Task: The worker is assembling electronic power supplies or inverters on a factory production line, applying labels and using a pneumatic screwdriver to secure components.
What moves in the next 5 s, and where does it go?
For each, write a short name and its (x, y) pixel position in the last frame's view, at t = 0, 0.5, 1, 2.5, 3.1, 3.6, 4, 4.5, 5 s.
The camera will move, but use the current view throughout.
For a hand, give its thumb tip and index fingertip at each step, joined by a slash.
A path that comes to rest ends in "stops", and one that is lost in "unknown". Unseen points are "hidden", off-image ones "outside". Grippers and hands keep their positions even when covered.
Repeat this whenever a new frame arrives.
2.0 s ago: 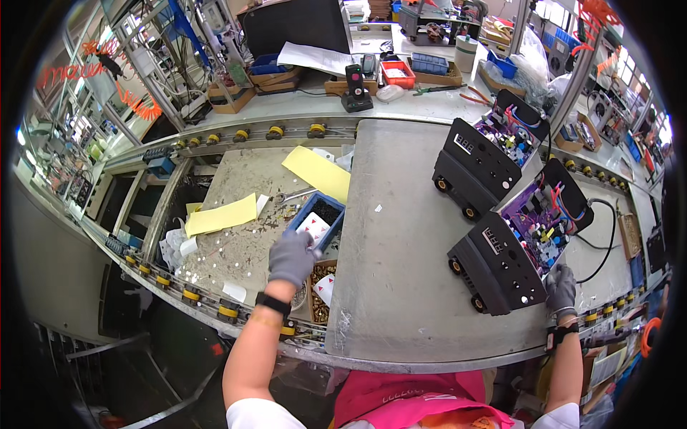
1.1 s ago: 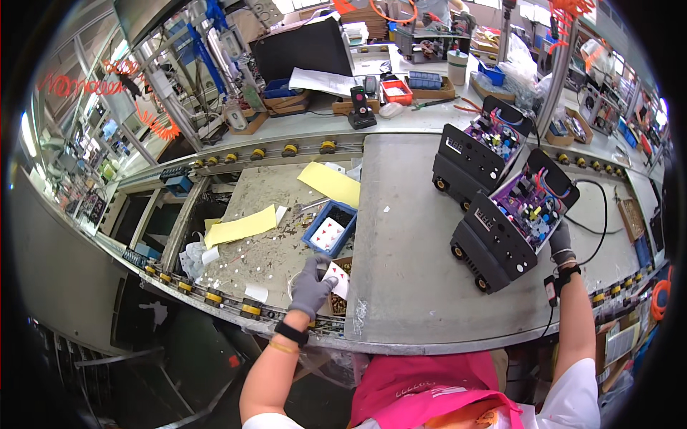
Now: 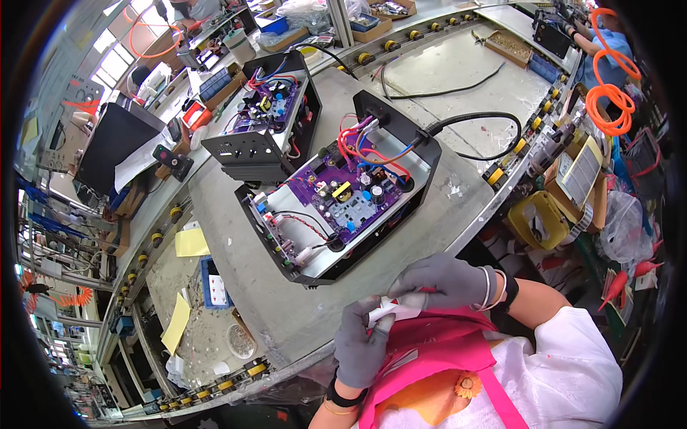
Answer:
white sheet of red triangle stickers: (394, 310) (396, 313) (397, 311) (393, 316) (389, 317) (376, 307) (377, 318) (384, 316) (391, 316)
left hand: (389, 317)/(371, 303) (392, 316)/(374, 302) (392, 321)/(376, 302) (383, 327)/(374, 301) (378, 330)/(373, 309) (372, 326)/(358, 303) (383, 320)/(366, 305) (387, 323)/(373, 305) (390, 321)/(378, 307)
right hand: (406, 307)/(399, 295) (408, 310)/(399, 302) (343, 180)/(342, 176) (417, 243)/(422, 238) (407, 233)/(408, 227) (409, 259)/(404, 245) (400, 314)/(391, 304) (404, 308)/(396, 298) (407, 308)/(401, 301)

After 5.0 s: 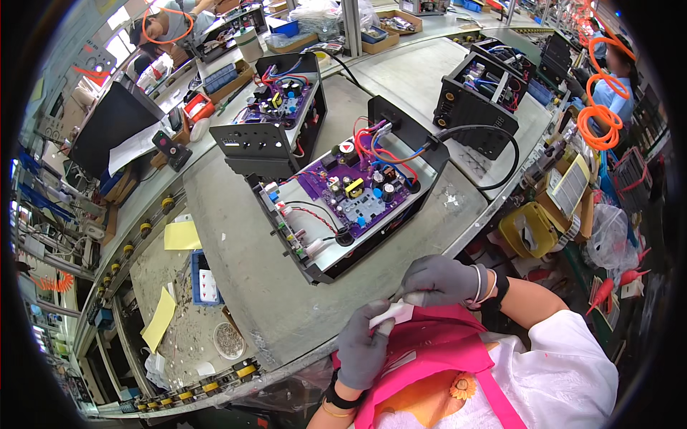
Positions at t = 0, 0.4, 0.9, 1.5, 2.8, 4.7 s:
white sheet of red triangle stickers: (392, 314) (394, 316) (389, 312) (377, 312) hidden hidden
round sticker with red triangle: hidden hidden hidden (367, 298) (237, 80) hidden
left hand: (390, 319)/(379, 305) (393, 321)/(380, 293) (389, 323)/(374, 293) (380, 315)/(364, 306) (261, 341)/(237, 332) (327, 295)/(306, 272)
right hand: (409, 305)/(402, 299) (397, 299)/(387, 291) (396, 297)/(386, 289) (385, 314)/(363, 289) (258, 90)/(245, 80) (321, 127)/(328, 128)

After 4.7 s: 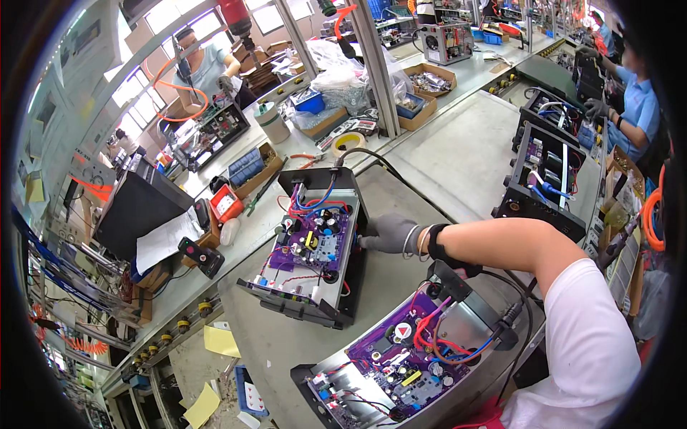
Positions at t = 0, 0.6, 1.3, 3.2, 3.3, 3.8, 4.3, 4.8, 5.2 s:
open black inverter chassis: (406, 363) (413, 357) (415, 360) (337, 399) (336, 402) (338, 402) (340, 406) (336, 364) (338, 348)
open black inverter chassis: (308, 247) (308, 247) (308, 247) (308, 247) (308, 247) (310, 244) (316, 245) (357, 245) (356, 242)
left hand: (377, 418)/(356, 408) (388, 413)/(363, 397) (378, 413)/(366, 405) outside outside outside outside (384, 424)/(349, 419) (395, 422)/(345, 418)
right hand: (365, 243)/(373, 239) (306, 231)/(300, 219) (304, 221)/(306, 214) (419, 401)/(428, 377) (430, 377)/(433, 359) (372, 213)/(360, 191) (370, 218)/(366, 206) (405, 192)/(403, 182) (616, 313)/(616, 301)

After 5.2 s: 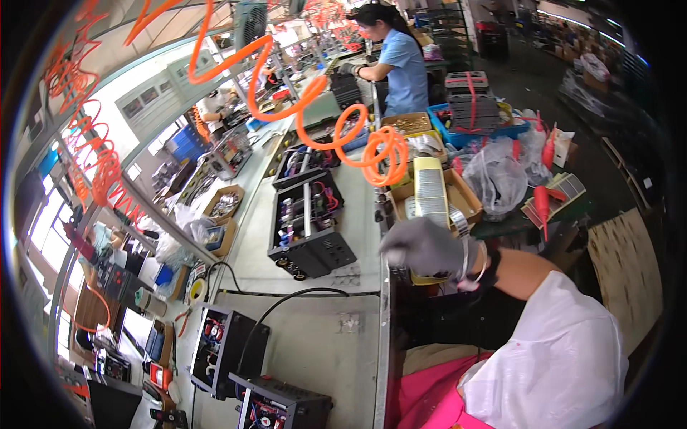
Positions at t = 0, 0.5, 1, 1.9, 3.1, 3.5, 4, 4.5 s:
yellow sheet of silver labels: (429, 190) (427, 195) (372, 320) outside outside outside outside outside
silver rectangular label: hidden hidden hidden outside outside outside (308, 427) (308, 427)
left hand: outside outside (376, 391)/(337, 379) outside outside outside outside outside
right hand: (391, 257)/(385, 251) (437, 187)/(445, 173) (414, 333)/(406, 277) (362, 426)/(348, 424) (327, 425)/(322, 422) (322, 424)/(322, 422) (332, 420)/(337, 410) outside

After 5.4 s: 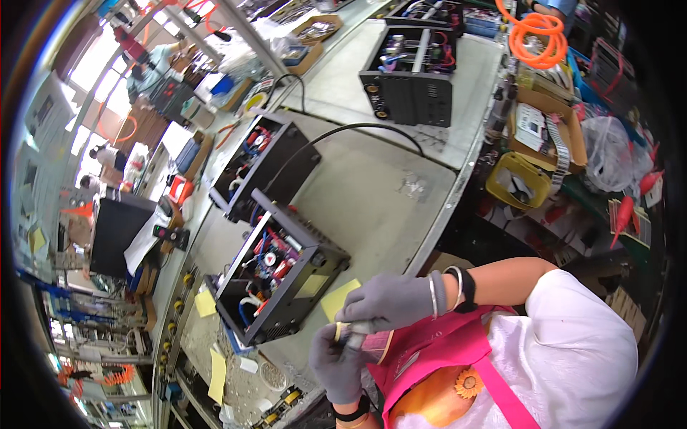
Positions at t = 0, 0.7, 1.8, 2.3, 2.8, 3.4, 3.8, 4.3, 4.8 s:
yellow sheet of silver labels: (354, 320) (374, 328) (406, 334) (408, 332) (405, 335) (375, 314) (505, 112) (557, 107) (559, 106)
silver rectangular label: (370, 339) (347, 240) (298, 174) (295, 171) (288, 167) stops
left hand: (364, 333)/(346, 325) (318, 338)/(327, 330) (363, 311)/(365, 301) (364, 311)/(367, 303) (365, 311)/(367, 303) (351, 305)/(335, 292) (433, 272)/(417, 248) (443, 279)/(434, 256) (478, 268)/(460, 257)
right hand: (360, 333)/(350, 320) (364, 241)/(353, 243) (302, 174)/(303, 171) (302, 170)/(303, 170) (304, 176)/(315, 177) (370, 229)/(396, 237) (514, 164)/(511, 139) (566, 119)/(573, 104) (378, 202)/(383, 192)

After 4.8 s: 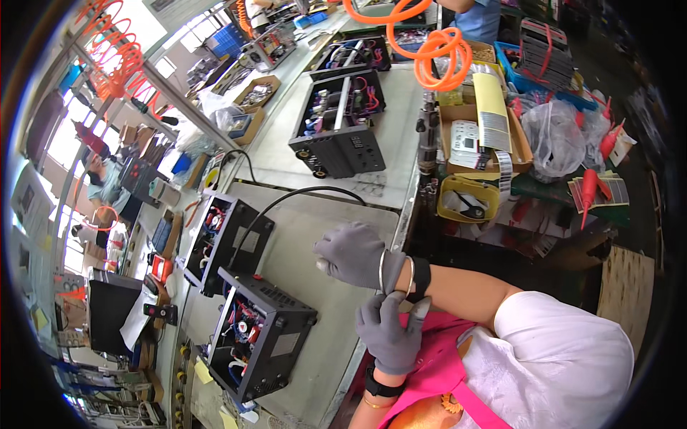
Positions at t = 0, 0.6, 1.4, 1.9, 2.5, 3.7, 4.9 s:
left hand: (429, 301)/(406, 295) (393, 305)/(379, 308) (361, 324)/(365, 316) (381, 277)/(368, 257) (397, 302)/(387, 293) (452, 293)/(443, 267) (508, 211)/(507, 189)
right hand: (323, 261)/(326, 252) (314, 274)/(320, 268) (329, 304)/(329, 297) (345, 314)/(344, 306) (275, 278)/(276, 279) (500, 199)/(502, 185) (521, 193)/(523, 176)

